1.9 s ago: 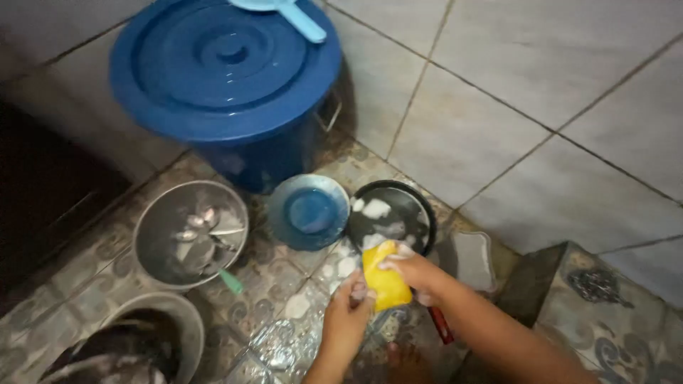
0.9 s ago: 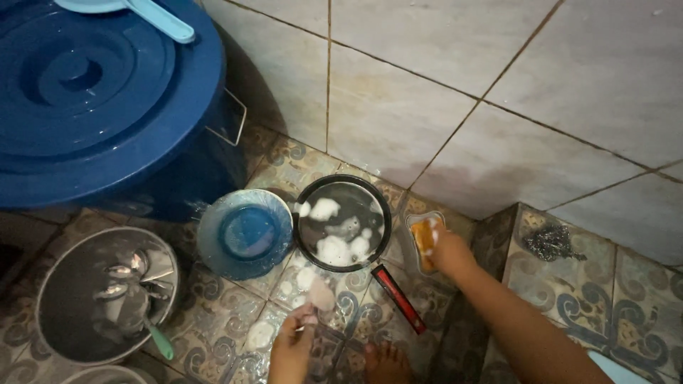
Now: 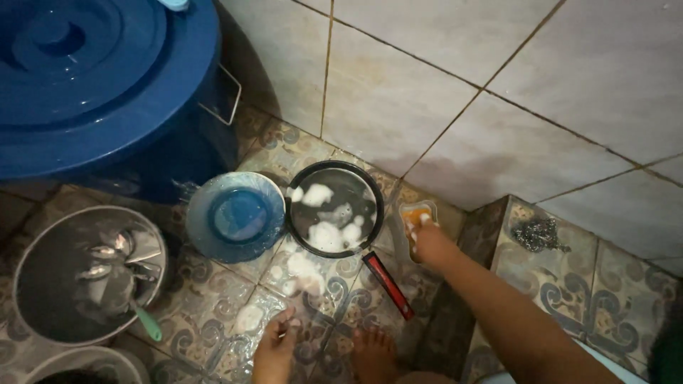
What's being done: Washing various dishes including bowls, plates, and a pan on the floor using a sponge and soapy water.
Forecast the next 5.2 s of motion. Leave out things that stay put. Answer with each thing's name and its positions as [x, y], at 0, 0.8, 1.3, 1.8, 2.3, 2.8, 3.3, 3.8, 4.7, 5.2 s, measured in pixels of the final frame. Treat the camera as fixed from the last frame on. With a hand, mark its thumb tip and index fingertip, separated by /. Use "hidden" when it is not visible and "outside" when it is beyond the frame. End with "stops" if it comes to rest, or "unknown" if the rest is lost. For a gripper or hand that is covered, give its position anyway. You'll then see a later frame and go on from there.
left hand: [296, 326]/[292, 311] [293, 322]/[290, 305] [294, 321]/[291, 302] [293, 318]/[289, 303] [298, 317]/[295, 302] [297, 312]/[291, 299] [290, 310]/[285, 297] [286, 318]/[283, 302] [230, 262]/[226, 258] [215, 256]/[194, 257]
right hand: [415, 240]/[413, 227] [414, 248]/[406, 227] [420, 247]/[415, 218] [417, 245]/[424, 238] [422, 247]/[425, 230] [423, 241]/[420, 215] [414, 258]/[410, 237] [424, 247]/[426, 239] [424, 257]/[428, 251] [433, 249]/[435, 244]

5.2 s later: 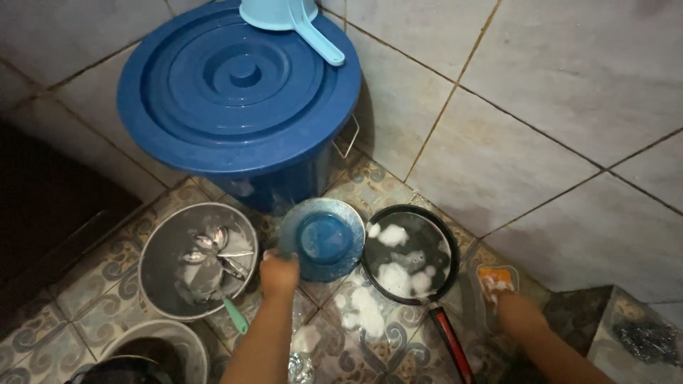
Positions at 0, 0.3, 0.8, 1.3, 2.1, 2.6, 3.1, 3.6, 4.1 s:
yellow sponge: [494, 281] [498, 279] [476, 266] [445, 266] [379, 244] [353, 254] [359, 239] [376, 255] [337, 310]
clear patterned glass plate: [321, 239] [321, 240] [315, 236] [301, 231] [360, 248] [385, 256] [371, 258] [361, 276] [354, 260]
left hand: [294, 254]/[276, 250] [301, 254]/[272, 252] [295, 245]/[274, 246] [286, 241]/[275, 220] [338, 267]/[327, 246] [348, 265]/[344, 247] [335, 263]/[331, 244] [322, 275]/[323, 255] [311, 272]/[329, 263]
right hand: [500, 308]/[502, 304] [506, 292]/[514, 296] [495, 262]/[489, 260] [445, 260]/[445, 263] [376, 253]/[387, 220] [360, 254]/[363, 253] [369, 270]/[358, 243] [387, 264]/[373, 234] [354, 327]/[339, 316]

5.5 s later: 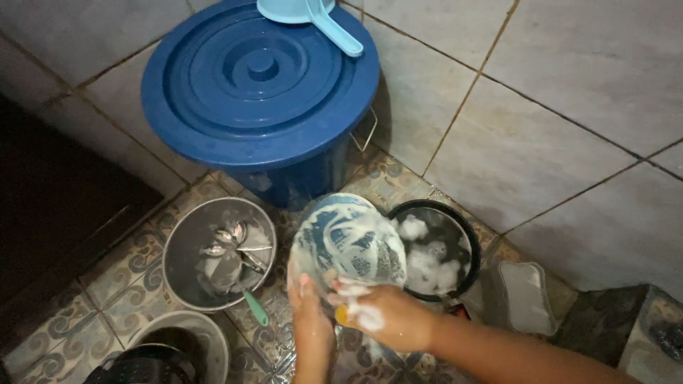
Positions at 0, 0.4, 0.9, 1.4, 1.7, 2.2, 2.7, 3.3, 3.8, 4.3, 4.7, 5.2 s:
yellow sponge: [346, 313] [373, 239] [369, 288] [320, 349] [369, 316] [415, 316] [411, 266] [379, 271] [349, 320] [337, 352] [380, 277] outside
clear patterned glass plate: [348, 259] [386, 285] [348, 294] [339, 301] [341, 311] [345, 333] [332, 356] [348, 349] [352, 341] [359, 326] [350, 343] [331, 325]
left hand: [303, 277]/[304, 265] [341, 283]/[338, 267] [286, 292]/[304, 274] [270, 291]/[307, 283] [307, 331]/[298, 297] [265, 323]/[284, 297] [295, 344]/[317, 329] [340, 361]/[351, 352] [346, 341]/[354, 334] [337, 325]/[349, 309] [326, 326]/[345, 332] [268, 307]/[306, 313]
right hand: [351, 324]/[354, 321] [370, 250]/[366, 214] [373, 301]/[351, 261] [325, 367]/[302, 329] [365, 335]/[362, 322] [408, 295]/[363, 280] [376, 272]/[394, 261] [369, 277]/[373, 246] [346, 339]/[332, 300] [331, 358]/[327, 313] [368, 281]/[365, 253] outside/[284, 345]

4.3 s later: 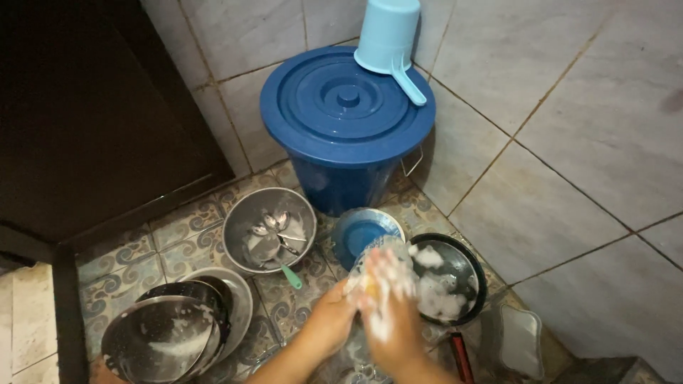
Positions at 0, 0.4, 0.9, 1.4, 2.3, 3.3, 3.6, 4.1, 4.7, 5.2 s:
yellow sponge: [372, 286] [407, 258] [337, 309] [396, 267] [434, 263] [425, 264] [377, 288] [378, 281] [369, 290] [344, 299]
clear patterned glass plate: [380, 298] [373, 302] [360, 289] [359, 282] [383, 287] [371, 283] [382, 291] [346, 273] [372, 304] [366, 291]
left hand: [364, 291]/[374, 284] [358, 283]/[371, 294] [317, 262]/[341, 277] [331, 255]/[343, 255] [367, 293]/[362, 275] [340, 261]/[357, 276] [359, 276]/[371, 284] [304, 244]/[326, 254] [356, 290]/[360, 296] [328, 273]/[352, 281]
right hand: [367, 289]/[371, 258] [399, 255]/[397, 241] [336, 312]/[332, 280] [398, 264]/[402, 235] [420, 247]/[404, 252] [419, 254]/[412, 247] [373, 282]/[374, 259] [359, 293]/[368, 259] [369, 295]/[363, 272] [346, 303]/[343, 280]

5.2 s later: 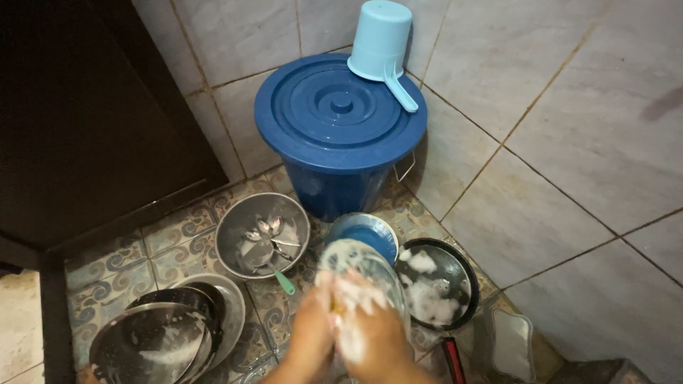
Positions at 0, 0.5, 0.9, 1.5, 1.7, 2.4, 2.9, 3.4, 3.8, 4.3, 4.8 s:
yellow sponge: [340, 304] [408, 271] [399, 282] [383, 291] [384, 291] [389, 293] [393, 288] [399, 284] [405, 284] stops
clear patterned glass plate: [363, 295] [356, 278] [356, 279] [273, 254] [265, 264] [268, 250] stops
left hand: [324, 278]/[348, 286] [336, 275]/[340, 269] [358, 322]/[360, 310] [272, 279]/[274, 272] [271, 272]/[267, 274] [267, 271]/[263, 269] [277, 262]/[273, 257] [338, 254]/[327, 250] [336, 244]/[326, 244] [333, 248]/[321, 248] [331, 239]/[318, 240]
right hand: [343, 308]/[339, 285] [384, 270]/[398, 243] [402, 264]/[373, 266] [381, 277]/[372, 266] [382, 277]/[373, 268] [386, 278]/[376, 275] [390, 274]/[381, 269] [402, 267]/[388, 265] [407, 265]/[393, 267] [409, 261]/[396, 263] [408, 262]/[396, 263]

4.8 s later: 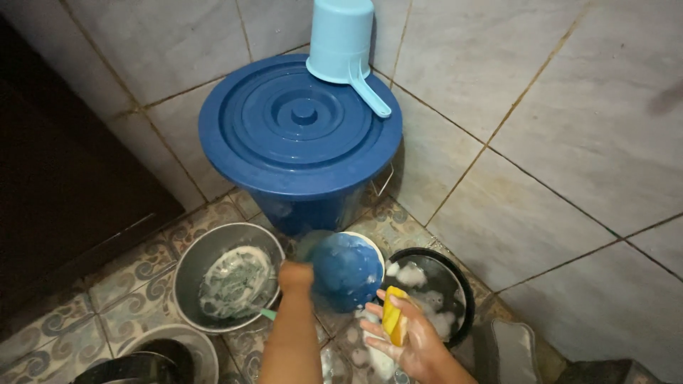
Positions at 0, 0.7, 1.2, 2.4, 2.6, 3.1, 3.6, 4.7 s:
yellow sponge: [394, 315] [385, 328] [355, 313] [369, 322] [381, 312] [326, 361] [329, 336] [375, 309]
clear glass plate: [336, 272] [324, 284] [357, 323] [350, 346] [366, 346] [328, 338] [353, 344] [368, 358]
left hand: [306, 264]/[292, 266] [297, 284]/[290, 264] [316, 328]/[312, 299] [311, 333]/[311, 305] [325, 336]/[328, 310] [278, 336]/[278, 311] [318, 337]/[315, 313] [326, 342]/[324, 320]
right hand: [394, 297]/[380, 294] [381, 297]/[371, 314] [350, 344]/[349, 317] [382, 333]/[378, 312] [382, 324]/[382, 307] [331, 381]/[326, 365] [338, 362]/[336, 353] [376, 323]/[384, 301]

